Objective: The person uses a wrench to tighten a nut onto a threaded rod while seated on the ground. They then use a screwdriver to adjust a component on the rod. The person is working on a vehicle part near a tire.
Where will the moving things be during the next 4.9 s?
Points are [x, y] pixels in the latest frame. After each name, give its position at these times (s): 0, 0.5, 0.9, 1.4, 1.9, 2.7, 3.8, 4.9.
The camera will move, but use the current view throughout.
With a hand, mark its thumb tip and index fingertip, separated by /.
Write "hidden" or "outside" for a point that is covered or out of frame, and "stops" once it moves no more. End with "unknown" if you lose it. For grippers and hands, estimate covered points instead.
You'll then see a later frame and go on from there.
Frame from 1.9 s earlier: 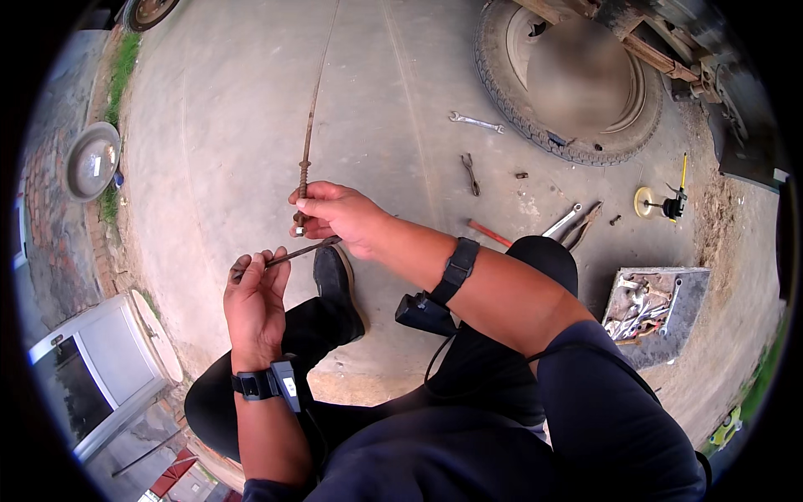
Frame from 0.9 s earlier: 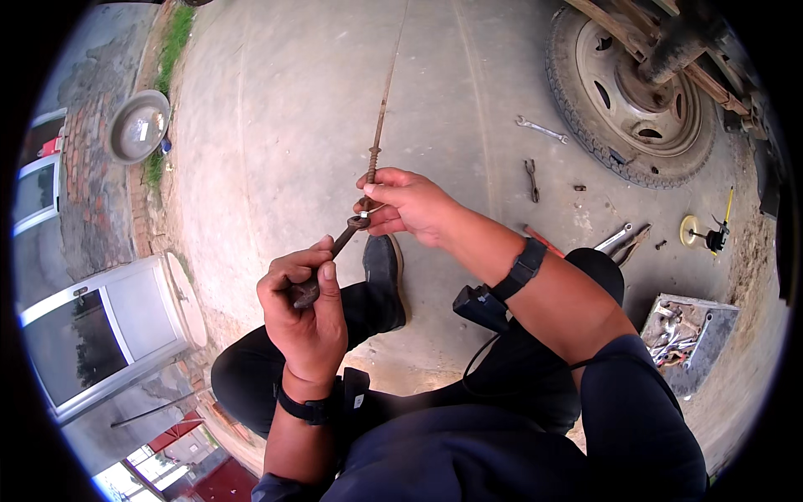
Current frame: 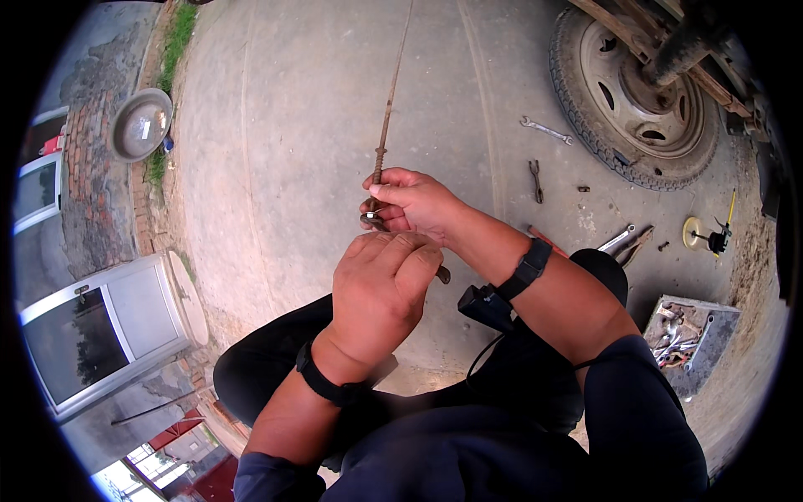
dark rusty open-end wrench: [404, 246] [407, 248] [336, 203] [349, 223] [353, 231] [349, 217] [346, 217] [364, 214]
left hand: [413, 265]/[432, 254] [422, 273]/[438, 263] [357, 206]/[340, 190] [319, 217]/[329, 216] [375, 221]/[362, 222] [363, 204]/[369, 218] [359, 204]/[369, 210] [377, 201]/[381, 216]

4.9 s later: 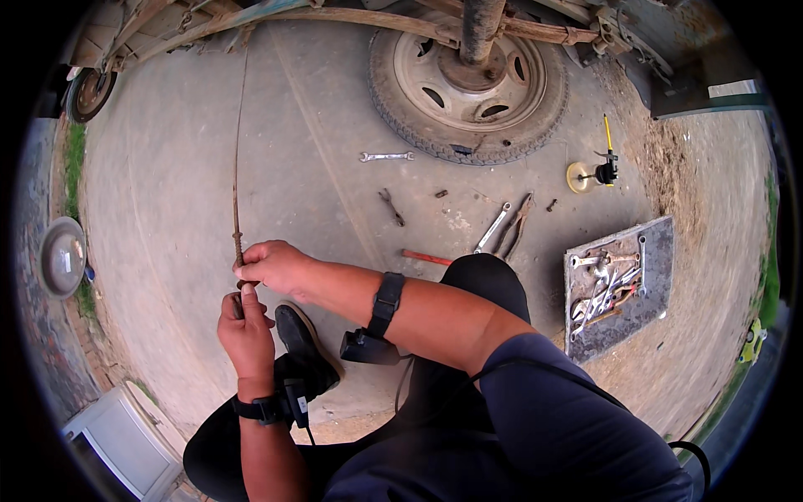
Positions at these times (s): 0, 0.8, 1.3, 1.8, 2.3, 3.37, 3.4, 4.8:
long rusty threaded rod: [235, 198] [274, 171] [339, 122] [323, 98] [330, 100] [323, 107] [324, 107] [311, 103]
dark rusty open-end wrench: [241, 300] [274, 270] [371, 170] [311, 164] [318, 168] [314, 171] stops
small silver nut: hidden [300, 263] [398, 154] hidden hidden hidden hidden hidden
left hand: [246, 285]/[257, 296] [273, 250]/[290, 266] [369, 173]/[383, 154] [405, 159]/[398, 151] [404, 165]/[406, 152] [398, 179]/[397, 168] stops
right hand: [236, 273]/[236, 275] [286, 238]/[282, 241] [392, 157]/[395, 162] [436, 157]/[435, 175] [457, 166]/[431, 202] [429, 181]/[421, 218] [424, 184]/[422, 217] [431, 190]/[423, 216]

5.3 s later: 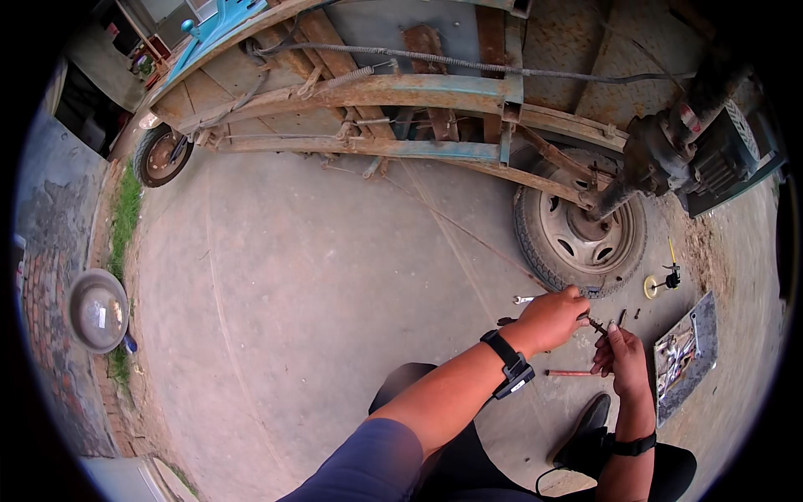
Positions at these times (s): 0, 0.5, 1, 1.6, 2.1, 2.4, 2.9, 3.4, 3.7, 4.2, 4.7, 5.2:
long rusty threaded rod: [499, 255] [502, 255] [505, 258] [508, 261] [506, 261] [506, 261] [507, 261] [510, 259] [513, 254] [510, 257] [517, 272] [506, 264]
dark rusty open-end wrench: [509, 321] [511, 321] [510, 322] [509, 323] [508, 322] [508, 322] [508, 323] [515, 317] [520, 315] [515, 317] [497, 335] [493, 341]
right hand: [608, 328]/[601, 343] [609, 331]/[603, 337] [615, 328]/[603, 343] [613, 332]/[606, 339] [607, 338]/[606, 339] [605, 341]/[608, 335] [606, 338]/[605, 337] [610, 331]/[609, 331] [615, 324]/[613, 325] [604, 323]/[602, 323] [577, 326]/[575, 326] [574, 322]/[569, 322]

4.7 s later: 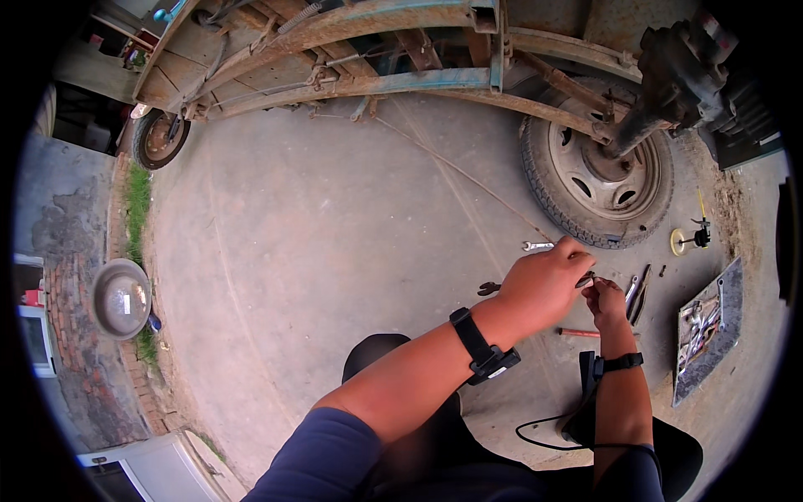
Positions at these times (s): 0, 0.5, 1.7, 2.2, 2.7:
long rusty threaded rod: [517, 213] [503, 204] [458, 181] [456, 189] [467, 207]
left hand: [584, 284]/[587, 264] [579, 286]/[579, 267] [547, 214]/[544, 216] [559, 216]/[560, 223] [586, 201]/[583, 224]
right hand: [597, 279]/[594, 278] [592, 275]/[587, 274] [579, 245]/[572, 227] [567, 240]/[564, 227] [591, 216]/[588, 210]

